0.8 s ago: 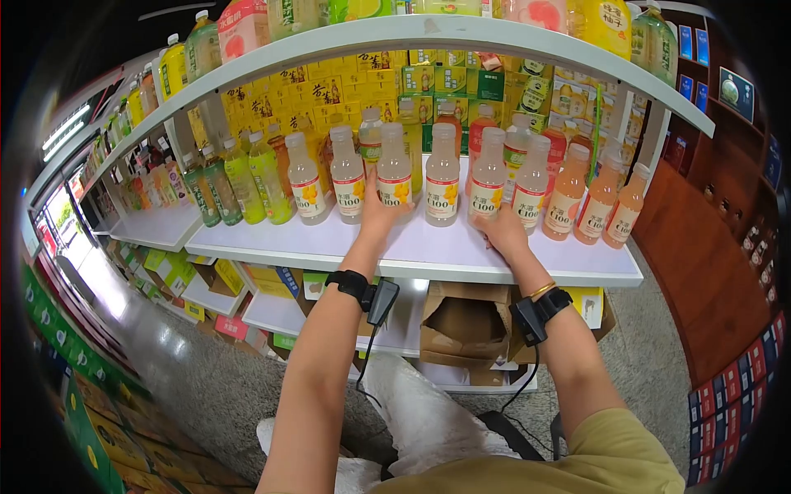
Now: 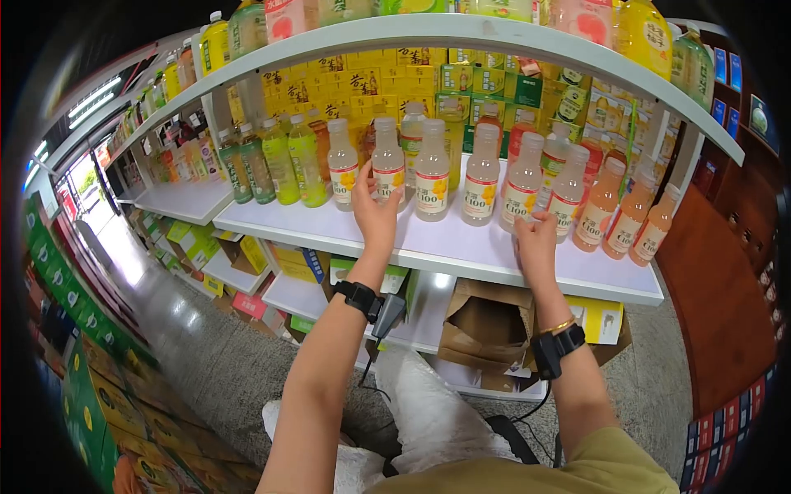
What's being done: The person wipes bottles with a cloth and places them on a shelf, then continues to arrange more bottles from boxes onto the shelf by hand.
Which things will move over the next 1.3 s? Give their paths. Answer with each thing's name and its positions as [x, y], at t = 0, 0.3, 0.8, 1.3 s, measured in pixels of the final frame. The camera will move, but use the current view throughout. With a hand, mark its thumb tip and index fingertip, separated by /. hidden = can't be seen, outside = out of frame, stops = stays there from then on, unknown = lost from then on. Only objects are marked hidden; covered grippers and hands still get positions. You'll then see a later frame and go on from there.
right hand: [514, 220]/[528, 218] [477, 223]/[502, 197] [462, 209]/[491, 183] [463, 208]/[487, 187]

